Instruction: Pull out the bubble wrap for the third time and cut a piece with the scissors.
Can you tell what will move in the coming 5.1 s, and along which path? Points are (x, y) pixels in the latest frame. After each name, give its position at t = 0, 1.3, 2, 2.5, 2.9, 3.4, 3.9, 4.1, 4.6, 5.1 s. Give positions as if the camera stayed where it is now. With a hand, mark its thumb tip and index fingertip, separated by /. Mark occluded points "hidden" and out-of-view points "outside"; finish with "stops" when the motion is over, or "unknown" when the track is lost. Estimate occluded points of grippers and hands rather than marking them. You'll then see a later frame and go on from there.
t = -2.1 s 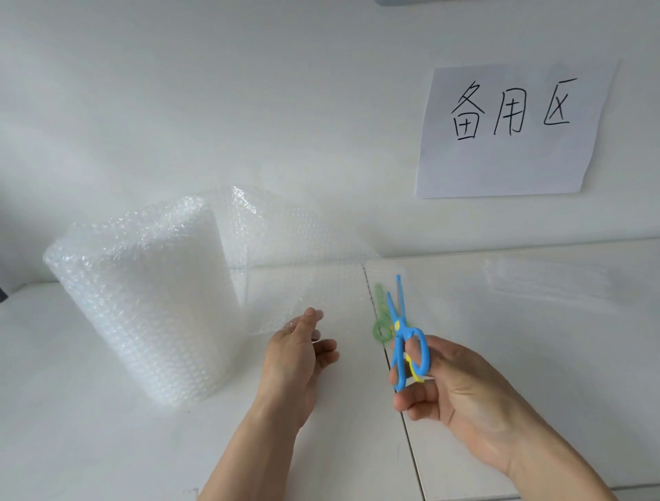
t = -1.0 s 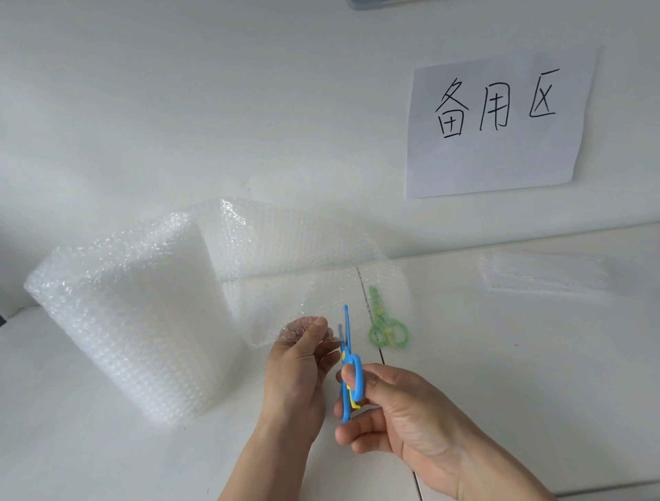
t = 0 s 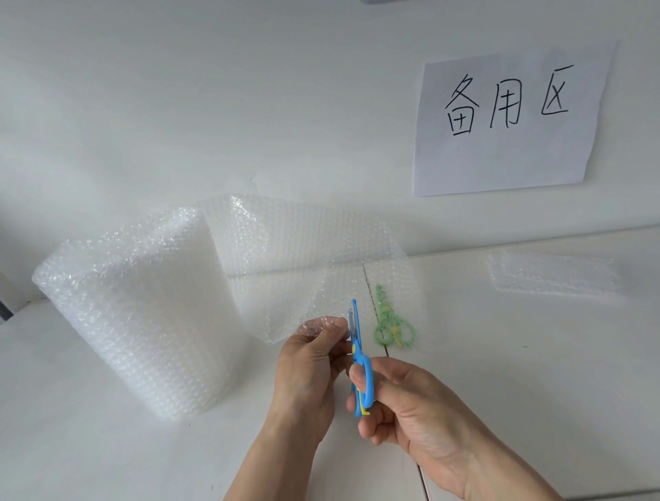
blue scissors: (358, 356) (364, 345) (362, 346) (364, 344) (364, 342) (366, 336) (368, 333) stops
left hand: (346, 324)/(345, 331) (355, 326)/(363, 342) (352, 329)/(351, 340) (356, 325)/(358, 341) (356, 323)/(361, 337) (358, 325)/(363, 338) (358, 327)/(359, 338) (358, 327)/(359, 339) (359, 326)/(362, 342) (361, 327)/(364, 354)
right hand: (342, 374)/(340, 383) (356, 354)/(354, 376) (355, 355)/(350, 377) (354, 353)/(352, 374) (359, 344)/(355, 374) (361, 339)/(353, 368) (368, 335)/(358, 364) (369, 330)/(352, 361) (373, 321)/(351, 358) (369, 328)/(352, 355)

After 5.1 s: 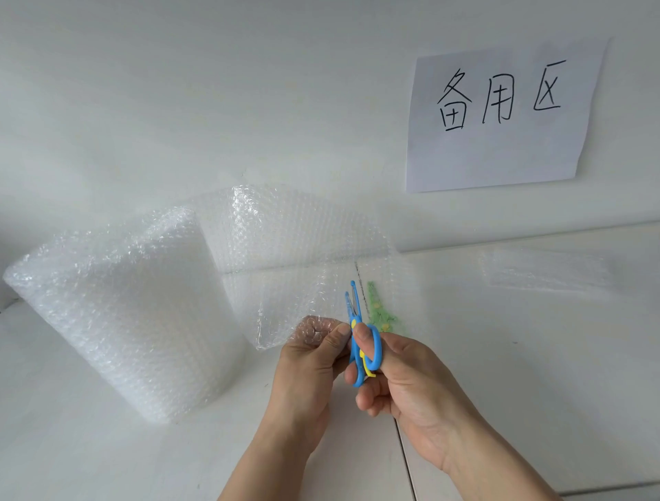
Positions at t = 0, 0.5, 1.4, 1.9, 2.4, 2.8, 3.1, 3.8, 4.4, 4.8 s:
blue scissors: (358, 327) (358, 320) (368, 304) (374, 296) (380, 288) (384, 281) (385, 280) (396, 271) (398, 264) (402, 260)
left hand: (350, 324)/(353, 351) (345, 327)/(348, 350) (349, 335)/(354, 347) (352, 339)/(360, 349) (353, 341)/(359, 349) (355, 344)/(359, 349) (356, 345)/(359, 351) (360, 349)/(363, 356) (359, 351)/(363, 357) (365, 352)/(364, 359)
right hand: (355, 325)/(340, 352) (359, 316)/(347, 347) (368, 306)/(358, 334) (374, 296)/(361, 319) (380, 285)/(367, 309) (385, 278)/(372, 300) (387, 274)/(372, 298) (400, 267)/(384, 289) (398, 259)/(386, 284) (403, 257)/(389, 279)

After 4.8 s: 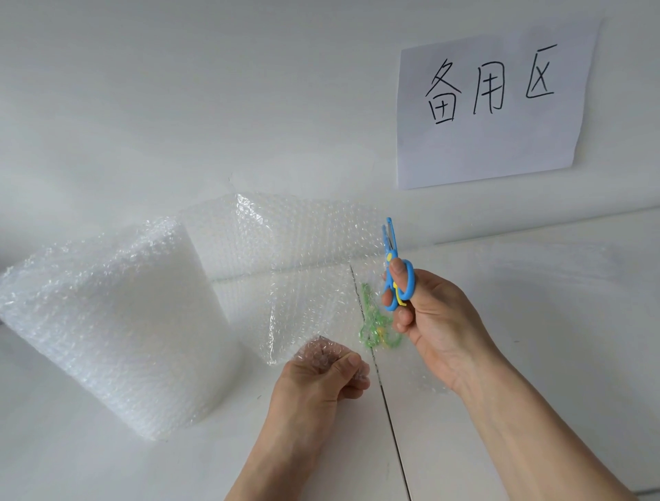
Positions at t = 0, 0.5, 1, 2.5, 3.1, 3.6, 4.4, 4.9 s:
blue scissors: (392, 261) (391, 259) (395, 261) (387, 271) (380, 281) (394, 259) (406, 246) (414, 243)
bubble wrap roll: (123, 327) (123, 327) (126, 327) (142, 325) (142, 325) (144, 324) stops
left hand: (359, 359)/(358, 367) (352, 360)/(355, 367) (348, 355)/(350, 363) (342, 354)/(342, 361) (346, 358)/(344, 367) (356, 366)/(349, 370) (364, 366)/(354, 375) (362, 368)/(353, 375)
right hand: (392, 259)/(381, 282) (394, 257)/(381, 277) (400, 261)/(382, 279) (396, 262)/(376, 290) (383, 265)/(375, 297) (398, 251)/(385, 273) (410, 243)/(394, 265) (420, 239)/(399, 258)

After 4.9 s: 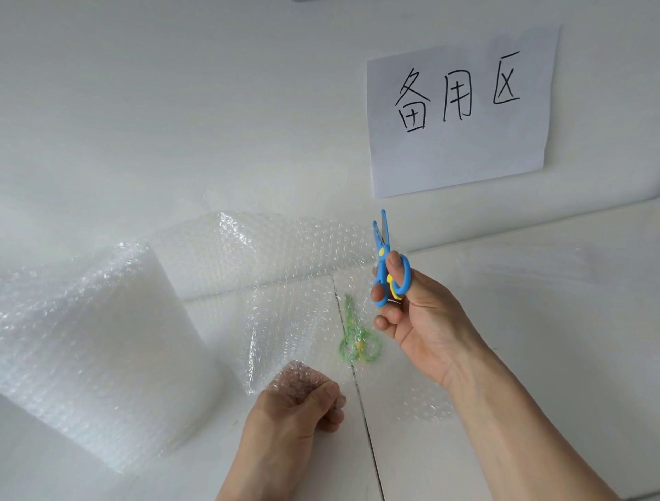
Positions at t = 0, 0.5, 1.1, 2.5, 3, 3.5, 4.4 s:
blue scissors: (385, 255) (384, 255) (381, 254) (412, 335) (382, 344) (377, 351) (379, 344)
bubble wrap roll: (105, 354) (103, 355) (103, 353) (91, 362) (93, 364) (88, 364) (82, 366)
cut piece of bubble wrap: hidden hidden hidden (401, 397) (372, 423) (324, 441) (329, 447)
left hand: (338, 387)/(330, 395) (336, 394)/(333, 402) (331, 402)/(329, 409) (278, 384)/(276, 390) (261, 401)/(253, 412) (226, 420)/(208, 430) (231, 418)/(214, 430)
right hand: (389, 252)/(372, 271) (393, 249)/(375, 268) (391, 247)/(374, 265) (410, 350)/(421, 344) (399, 364)/(403, 346) (402, 375)/(408, 354) (401, 346)/(401, 353)

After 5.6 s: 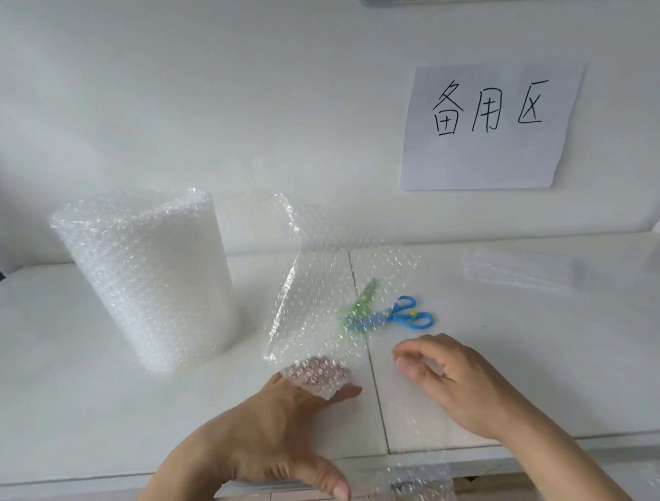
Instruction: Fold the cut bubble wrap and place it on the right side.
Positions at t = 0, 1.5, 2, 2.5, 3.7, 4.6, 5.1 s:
blue scissors: (391, 316) (376, 310) (390, 316) stops
cut piece of bubble wrap: (371, 434) (391, 410) (430, 397) (430, 387) (424, 392) (406, 402) (397, 404)
left hand: (355, 478)/(370, 378) (345, 401)/(348, 417) (364, 378)/(377, 377) (370, 368)/(372, 370) (361, 391)/(382, 372) (393, 386)/(373, 337) (380, 385)/(363, 341)
right hand: (399, 363)/(392, 361) (380, 321)/(363, 322) unknown

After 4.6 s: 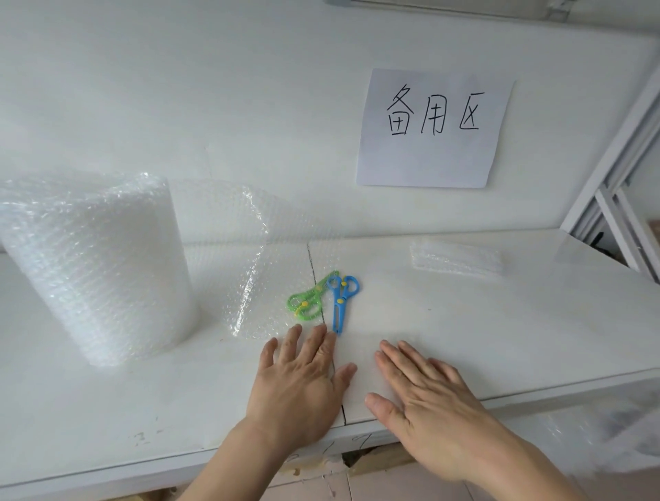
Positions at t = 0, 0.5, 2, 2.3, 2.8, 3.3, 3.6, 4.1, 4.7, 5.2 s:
cut piece of bubble wrap: (361, 377) (353, 381) (399, 354) (445, 321) (482, 248) (467, 243) (459, 253) (463, 253) (464, 243) (453, 252)
left hand: (349, 365)/(331, 322) (337, 364)/(322, 326) (336, 358)/(329, 364) (389, 322)/(375, 333) (426, 265)/(415, 273) (447, 249)/(438, 232) (442, 258)/(434, 242) (436, 255)/(433, 243) (435, 253)/(434, 243) (432, 263)/(426, 251)
right hand: (383, 395)/(373, 334) (369, 374)/(383, 328) (452, 352)/(461, 354) (496, 321)/(513, 320) (520, 257)/(519, 266) (495, 248)/(498, 251) (493, 247)/(505, 254) (493, 252)/(502, 249) (495, 241)/(498, 242) (484, 242)/(497, 237)

